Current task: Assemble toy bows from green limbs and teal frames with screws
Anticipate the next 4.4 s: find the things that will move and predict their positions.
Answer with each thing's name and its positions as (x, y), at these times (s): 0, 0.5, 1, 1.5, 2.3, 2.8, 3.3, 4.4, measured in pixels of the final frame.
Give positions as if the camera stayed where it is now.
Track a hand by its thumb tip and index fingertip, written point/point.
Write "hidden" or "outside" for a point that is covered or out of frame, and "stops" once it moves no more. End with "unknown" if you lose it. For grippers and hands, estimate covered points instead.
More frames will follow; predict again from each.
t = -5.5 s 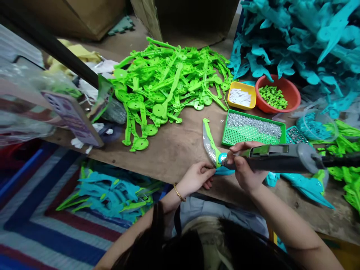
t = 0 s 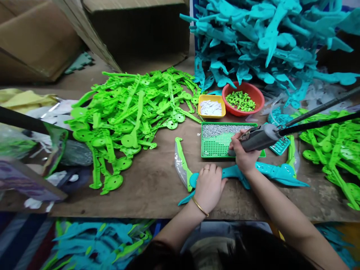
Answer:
teal toy bow with green limbs: (243, 175) (242, 176) (240, 177) (237, 173) (237, 175) stops
gray electric screwdriver: (258, 140) (279, 162) (264, 167) (269, 137) (294, 158) (266, 155) (270, 136) (270, 153)
left hand: (226, 180)/(220, 174) (227, 179)/(222, 173) (226, 179)/(222, 174) (237, 191)/(226, 165) (242, 189)/(230, 165) (243, 188)/(229, 164) (243, 192)/(228, 165) (244, 193)/(227, 165)
right hand: (232, 140)/(240, 132) (242, 166)/(251, 151) (227, 170)/(235, 157) (242, 136)/(251, 129) (255, 160)/(263, 146) (233, 160)/(239, 148) (241, 137)/(246, 131) (237, 159)/(242, 151)

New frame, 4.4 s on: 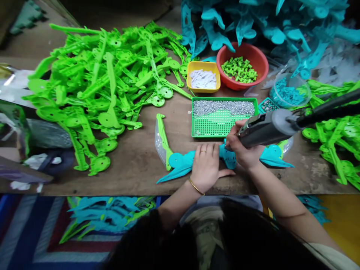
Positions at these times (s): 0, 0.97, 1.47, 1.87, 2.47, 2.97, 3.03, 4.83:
gray electric screwdriver: (265, 130) (303, 114) (289, 114) (281, 114) (272, 114) (329, 122) (338, 134) (323, 151)
left hand: (235, 171)/(219, 145) (234, 172)/(220, 144) (237, 168)/(225, 141) (236, 165)/(225, 142) (236, 162)/(225, 151) stops
right hand: (227, 138)/(234, 129) (251, 121)/(266, 105) unknown

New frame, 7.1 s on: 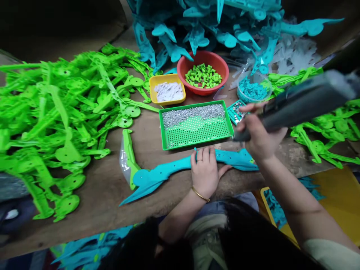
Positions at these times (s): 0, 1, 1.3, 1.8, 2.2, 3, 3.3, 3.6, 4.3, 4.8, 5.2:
teal toy bow with green limbs: (200, 160) (199, 163) (199, 162) (198, 162) (197, 163) (199, 162) (200, 162) (199, 163) (192, 165) stops
gray electric screwdriver: (295, 106) (331, 114) (316, 139) (304, 112) (253, 88) (349, 167) (339, 175) (321, 162) (249, 84) (238, 92) (339, 150)
left hand: (230, 164)/(214, 148) (243, 171)/(227, 147) (246, 167)/(236, 147) (244, 169)/(238, 152) (252, 170)/(250, 176) (250, 162)/(253, 175) (249, 162)/(252, 173) (250, 162)/(252, 173) (240, 170)/(243, 181) (227, 167)/(228, 175) (252, 178)/(239, 151)
right hand: (241, 115)/(243, 112) (275, 118)/(287, 108) (269, 142)/(271, 136) (259, 122)/(260, 121) (229, 92)/(230, 93) (296, 164)/(306, 151) (284, 170)/(296, 158) (269, 162)/(280, 150) (220, 92)/(222, 94) (214, 94)/(216, 95) (284, 151)/(293, 140)

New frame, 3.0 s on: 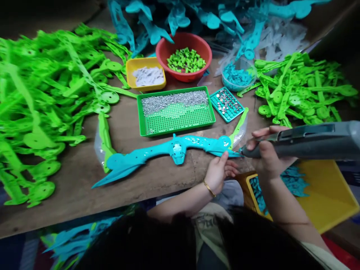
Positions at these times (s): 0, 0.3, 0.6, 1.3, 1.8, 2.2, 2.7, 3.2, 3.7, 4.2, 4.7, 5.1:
teal toy bow with green limbs: (178, 149) (178, 149) (178, 150) (171, 153) (169, 153) (171, 153) (171, 152) (171, 155) (166, 158) (159, 159) stops
gray electric screwdriver: (307, 142) (304, 154) (290, 143) (220, 62) (209, 70) (298, 123) (290, 138) (250, 96) (226, 71) (274, 63) (271, 121) (261, 76)
left hand: (229, 149)/(233, 161) (229, 149)/(231, 160) (229, 148)/(232, 159) (219, 157)/(223, 168) (203, 152)/(206, 161) (232, 165)/(220, 139) (227, 157)/(220, 139) (227, 162)/(219, 142) (228, 171)/(227, 147) (223, 171)/(222, 147) stops
right hand: (261, 143)/(272, 130) (254, 152)/(266, 140) (242, 146)/(253, 133) (189, 70)/(195, 75) (184, 73)/(188, 75) (251, 131)/(261, 120) (245, 149)/(252, 134) unknown

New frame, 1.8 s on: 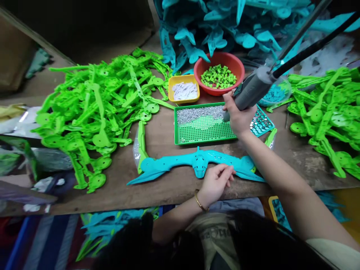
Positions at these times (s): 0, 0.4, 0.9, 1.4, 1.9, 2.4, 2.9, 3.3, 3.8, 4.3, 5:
teal toy bow with green limbs: (200, 162) (200, 161) (200, 160) (199, 163) (193, 165) (188, 165) stops
gray electric screwdriver: (252, 91) outside (359, 173) (301, 119) (269, 90) (340, 91) (331, 149) (324, 103) (245, 109) (352, 96) (331, 106)
left hand: (234, 166)/(234, 175) (259, 182)/(248, 152) (255, 172)/(248, 153) (254, 177)/(247, 156) (254, 186)/(254, 162) (249, 187)/(249, 161) (248, 186)/(248, 161) (249, 187)/(248, 162) (251, 188)/(248, 163) (247, 187)/(247, 162) (247, 183)/(247, 161)
right hand: (227, 92)/(229, 93) (297, 156)/(309, 145) (285, 172)/(293, 157) unknown

